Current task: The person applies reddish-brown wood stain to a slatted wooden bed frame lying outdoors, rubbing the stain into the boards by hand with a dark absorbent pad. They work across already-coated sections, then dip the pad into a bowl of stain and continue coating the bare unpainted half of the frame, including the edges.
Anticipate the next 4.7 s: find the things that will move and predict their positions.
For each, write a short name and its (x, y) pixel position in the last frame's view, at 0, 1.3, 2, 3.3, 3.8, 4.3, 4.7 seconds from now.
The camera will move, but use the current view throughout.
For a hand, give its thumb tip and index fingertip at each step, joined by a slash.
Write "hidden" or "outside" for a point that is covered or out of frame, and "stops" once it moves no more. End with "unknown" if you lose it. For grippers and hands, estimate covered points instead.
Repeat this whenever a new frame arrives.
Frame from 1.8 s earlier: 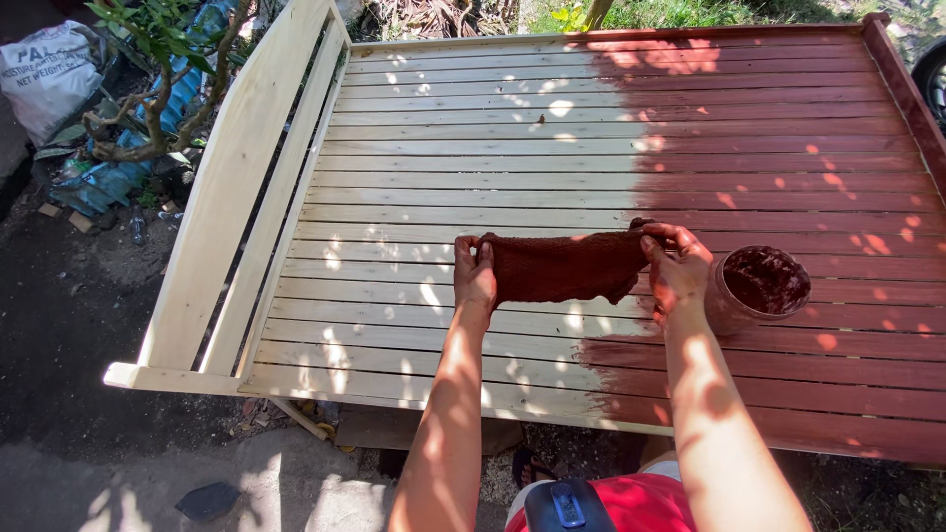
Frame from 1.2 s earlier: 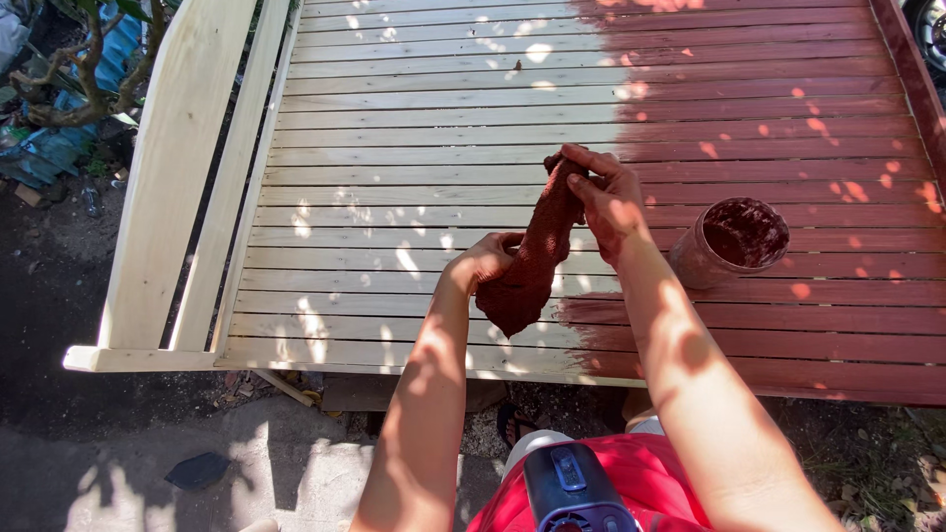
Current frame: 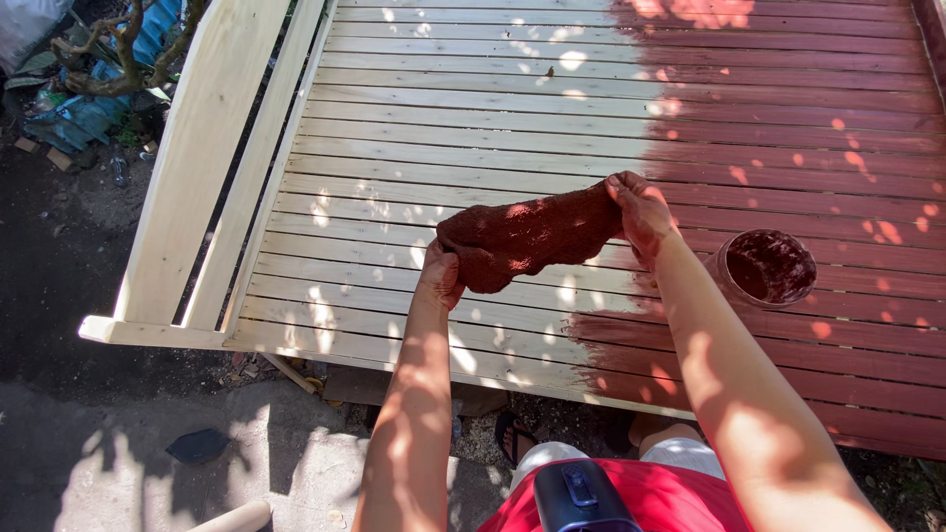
dark red-brown staining cloth: (532, 236) (563, 211) (591, 208) (583, 264) (573, 270) (544, 295) (543, 298)
left hand: (466, 256)/(468, 224) (476, 207)/(475, 180) (496, 187)/(486, 187) (579, 244)/(573, 227) (559, 241)/(555, 215) (500, 279)/(517, 288) (497, 274)/(528, 272)
right hand: (611, 179)/(601, 188) (654, 177)/(651, 156) (693, 176)/(707, 175) (601, 226)/(591, 217) (568, 260)/(569, 250) (547, 271)/(537, 277) (548, 279)/(545, 282)

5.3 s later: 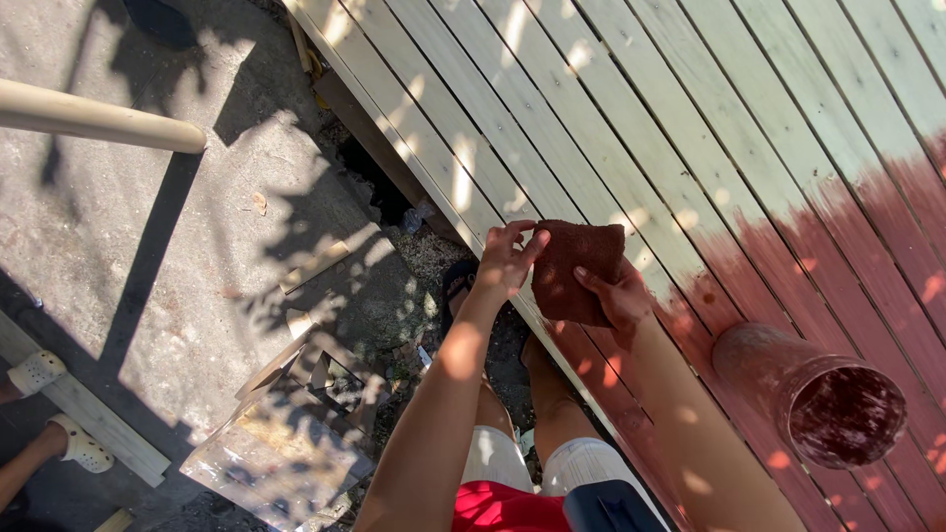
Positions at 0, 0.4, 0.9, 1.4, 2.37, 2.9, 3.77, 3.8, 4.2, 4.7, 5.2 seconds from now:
dark red-brown staining cloth: (575, 269) (562, 285) (563, 286) (560, 285) (565, 283) (572, 282) (553, 313) (550, 308) (477, 225) (510, 311) (592, 427)
left hand: (545, 226)/(535, 221) (507, 276)/(509, 271) (520, 303)/(507, 300) (531, 242)/(526, 241) (522, 194)/(520, 187) (432, 265)/(391, 241) (483, 267)/(452, 245) (484, 266)/(452, 244) (454, 256)/(440, 237) (494, 286)/(503, 277) (521, 330)/(532, 319)
right hand: (580, 273)/(584, 254) (565, 291)/(571, 270) (558, 294)/(581, 271) (556, 291)/(581, 271) (560, 289)/(584, 267) (569, 285)/(582, 264) (550, 326)/(563, 308) (546, 320)/(561, 303) (488, 245)/(485, 217) (521, 331)/(512, 305) (606, 452)/(597, 417)

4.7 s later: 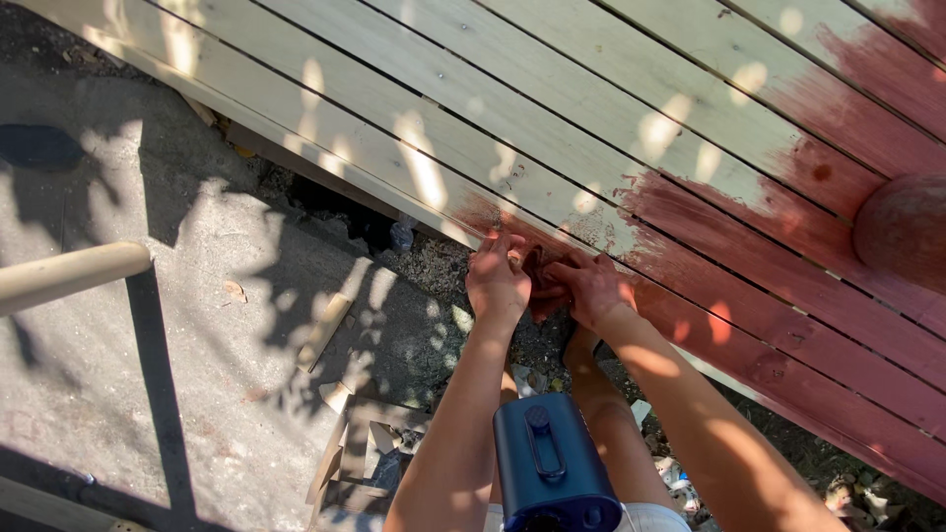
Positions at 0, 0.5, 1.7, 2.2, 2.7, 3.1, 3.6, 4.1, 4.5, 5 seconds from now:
dark red-brown staining cloth: (545, 281) (703, 370) (416, 190) (577, 273) (663, 311) (598, 246) (562, 239) (557, 236) (698, 309) (531, 215)
left hand: (513, 260)/(520, 244) (569, 297)/(577, 278) (361, 228)/(360, 204) (417, 222)/(418, 221) (473, 236)/(476, 236) (464, 243)/(464, 247) (486, 259)/(469, 237) (466, 246)/(457, 231) (478, 246)/(472, 240) (443, 252)/(441, 250)
right hand: (569, 298)/(545, 272) (733, 394)/(703, 357) (432, 217)/(414, 178) (581, 287)/(575, 262) (686, 326)/(673, 295) (610, 244)/(614, 195) (566, 265)/(546, 237) (557, 253)/(545, 229) (700, 323)/(677, 300) (544, 234)/(526, 214)

